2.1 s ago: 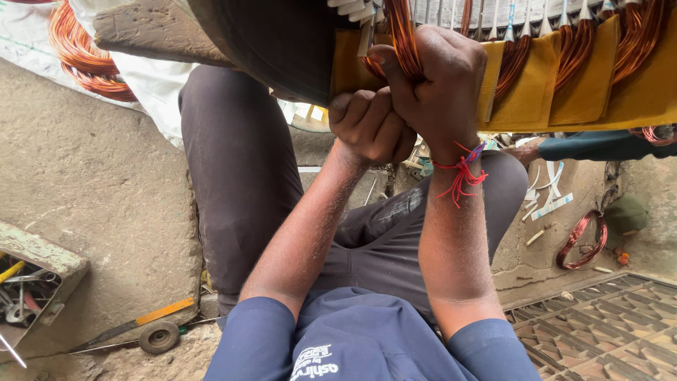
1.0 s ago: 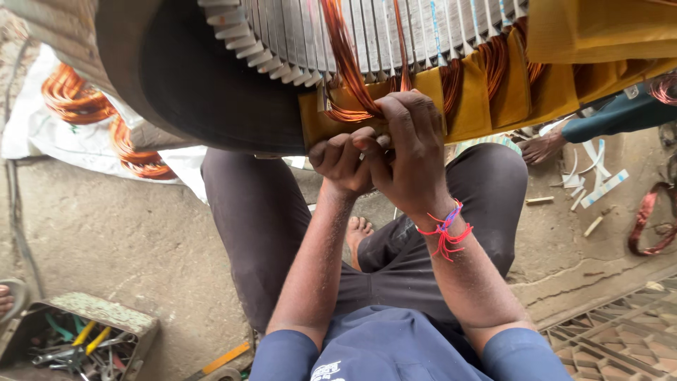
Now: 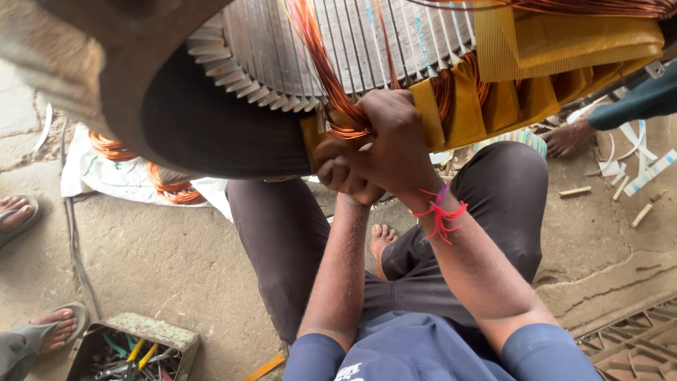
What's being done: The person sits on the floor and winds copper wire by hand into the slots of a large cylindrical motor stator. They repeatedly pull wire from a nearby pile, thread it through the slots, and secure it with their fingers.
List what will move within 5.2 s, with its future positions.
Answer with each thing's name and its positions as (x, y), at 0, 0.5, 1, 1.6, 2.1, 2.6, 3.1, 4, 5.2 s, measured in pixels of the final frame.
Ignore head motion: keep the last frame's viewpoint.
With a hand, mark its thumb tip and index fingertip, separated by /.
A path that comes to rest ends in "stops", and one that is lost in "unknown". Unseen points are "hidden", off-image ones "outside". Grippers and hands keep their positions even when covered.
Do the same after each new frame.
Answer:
copper wire coil bundle: (326, 72) (327, 82) (329, 92) (341, 58) (403, 57) (366, 71) (340, 81) hidden (347, 87)
left hand: (387, 145)/(377, 146) (382, 143)/(378, 151) (396, 159)/(382, 162) (393, 172)/(388, 160) (367, 167)/(370, 156) (393, 167)/(372, 155) (368, 149)/(365, 152) (366, 150)/(360, 152) (383, 150)/(370, 154)
right hand: (336, 134)/(364, 128) (336, 114)/(363, 124) (325, 102)/(344, 110) (351, 104)/(371, 118) (391, 88)/(390, 101) (356, 88)/(379, 105) (343, 105)/(357, 107) (344, 104)/(366, 110) (347, 109)/(366, 112)

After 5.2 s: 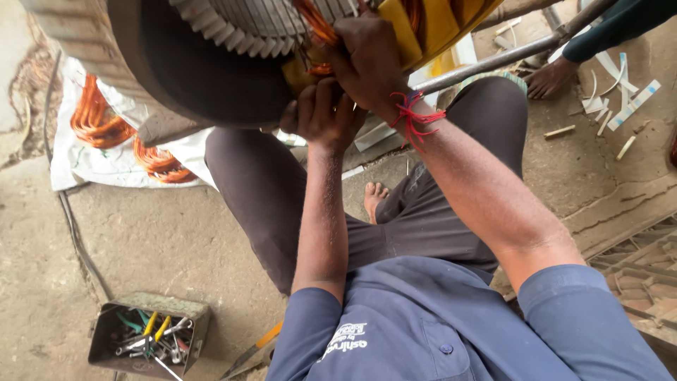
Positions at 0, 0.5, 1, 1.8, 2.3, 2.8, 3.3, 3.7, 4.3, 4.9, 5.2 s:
copper wire coil bundle: (315, 21) (306, 16) (319, 17) (298, 21) (296, 5) outside (287, 9) (282, 6) (288, 15) (302, 26) (295, 26)
thin stick tool: hidden (269, 125) (268, 127) (269, 139) (268, 137) (267, 135) (266, 134) stops
left hand: (361, 84)/(349, 91) (359, 82)/(345, 96) (358, 84)/(346, 97) (358, 95)/(342, 94) (352, 90)/(346, 95) (361, 89)/(345, 107) (364, 90)/(344, 108) (363, 90)/(344, 104) stops
right hand: (319, 45)/(339, 47) (321, 51)/(344, 56) (322, 41)/(344, 50) (318, 59)/(335, 62) (314, 50)/(337, 60) (339, 52)/(337, 44) (335, 53)/(334, 41) (329, 56)/(334, 50) (326, 56)/(338, 51) (330, 58)/(344, 62) (331, 63)/(339, 62)

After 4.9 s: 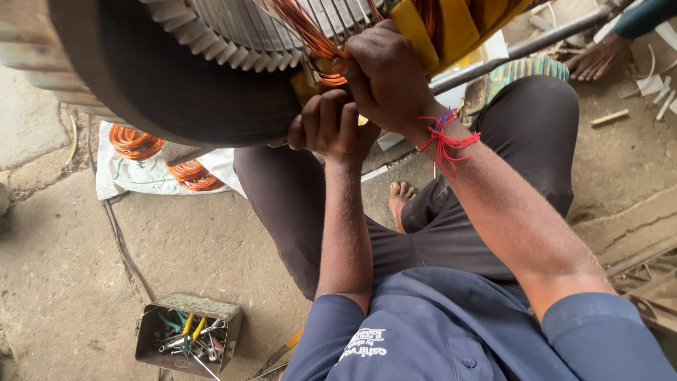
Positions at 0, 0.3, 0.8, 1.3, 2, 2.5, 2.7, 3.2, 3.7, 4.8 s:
copper wire coil bundle: (309, 34) (302, 35) (298, 17) (302, 7) (300, 15) (297, 15) (298, 14) (305, 12) (323, 37) (301, 4)
right hand: (340, 64)/(355, 68) (342, 70)/(350, 68) (330, 55)/(342, 59) (323, 31)/(332, 39) (329, 46)/(343, 55) (332, 50)/(347, 52) (333, 49)/(349, 52) (339, 43)/(342, 46) (344, 61)/(351, 63) (320, 31)/(344, 45)

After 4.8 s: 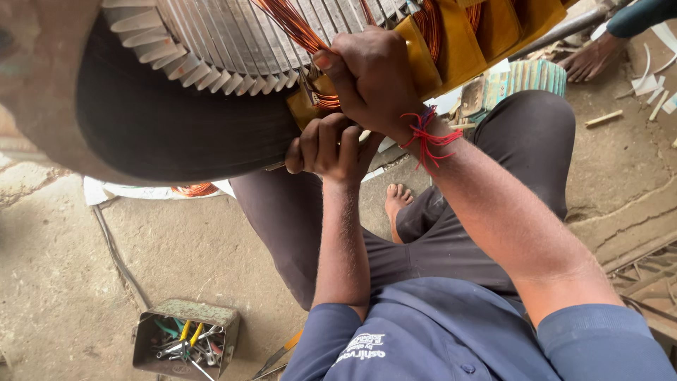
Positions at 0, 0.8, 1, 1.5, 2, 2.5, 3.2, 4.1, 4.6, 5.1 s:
copper wire coil bundle: (298, 30) (279, 32) (275, 26) (253, 38) (256, 40) (268, 46) (264, 48) (268, 57) stops
thin stick tool: (276, 166) (278, 168) (280, 170) (273, 184) (272, 182) (278, 186) (272, 184) stops
left hand: (382, 114)/(357, 132) (381, 118)/(356, 134) (383, 120)/(356, 129) (377, 125)/(348, 140) (377, 131)/(351, 138) (381, 130)/(357, 137) (374, 134)/(350, 139) (367, 130)/(350, 142) stops
right hand: (318, 58)/(343, 71) (316, 71)/(341, 82) (325, 84)/(338, 85) (316, 100)/(328, 100) (326, 103)/(333, 93) (329, 104)/(340, 94) (318, 97)/(332, 93) (315, 96)/(331, 91) (314, 97)/(330, 95) (311, 95)/(330, 98)

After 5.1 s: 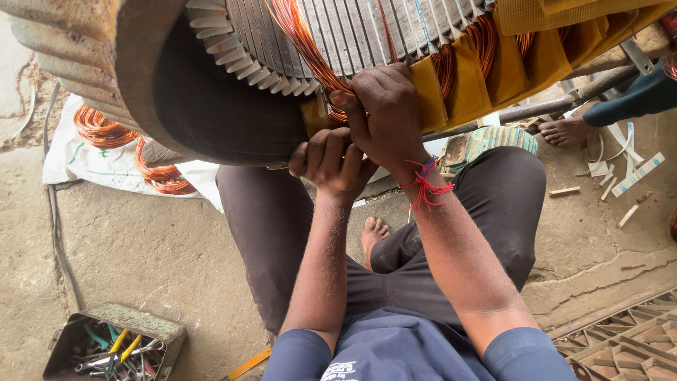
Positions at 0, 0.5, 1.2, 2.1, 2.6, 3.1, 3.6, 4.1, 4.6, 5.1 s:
copper wire coil bundle: (310, 51) (315, 50) (316, 57) (318, 61) (323, 66) (317, 72) (339, 97) (333, 116) (311, 60) (319, 58)
left hand: (378, 135)/(357, 147) (377, 135)/(355, 151) (381, 137)/(356, 151) (379, 139)/(355, 153) (377, 137)/(356, 155) (364, 131)/(354, 153) (364, 129)/(357, 152) (381, 132)/(360, 149) (378, 135)/(355, 150) (376, 134)/(355, 153)
right hand: (337, 91)/(353, 99) (341, 88)/(355, 98) (339, 89)/(354, 100) (339, 90)/(356, 104) (343, 95)/(357, 104) (343, 110)/(361, 118) (342, 103)/(354, 114) (337, 78)/(354, 92) (340, 97)/(354, 104) (347, 91)/(354, 99)

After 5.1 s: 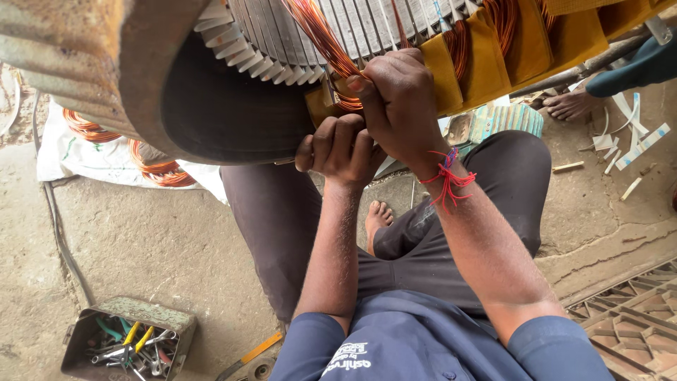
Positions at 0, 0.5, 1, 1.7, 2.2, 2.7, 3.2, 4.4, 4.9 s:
copper wire coil bundle: (326, 42) (332, 49) (330, 66) (324, 54) (320, 46) (313, 48) (314, 50) hidden (341, 99)
left hand: (387, 120)/(366, 141) (386, 122)/(367, 141) (371, 115)/(364, 136) (384, 119)/(366, 137) (386, 124)/(366, 138) (380, 127)/(375, 137) (388, 127)/(374, 136) (383, 127)/(379, 136) (390, 132)/(386, 142)
right hand: (356, 77)/(364, 85) (351, 74)/(368, 86) (357, 99)/(373, 101) (366, 103)/(384, 119) (341, 77)/(367, 93) (338, 85)/(360, 99) (337, 81)/(357, 93) (360, 101)/(356, 104) (361, 68)/(364, 79)

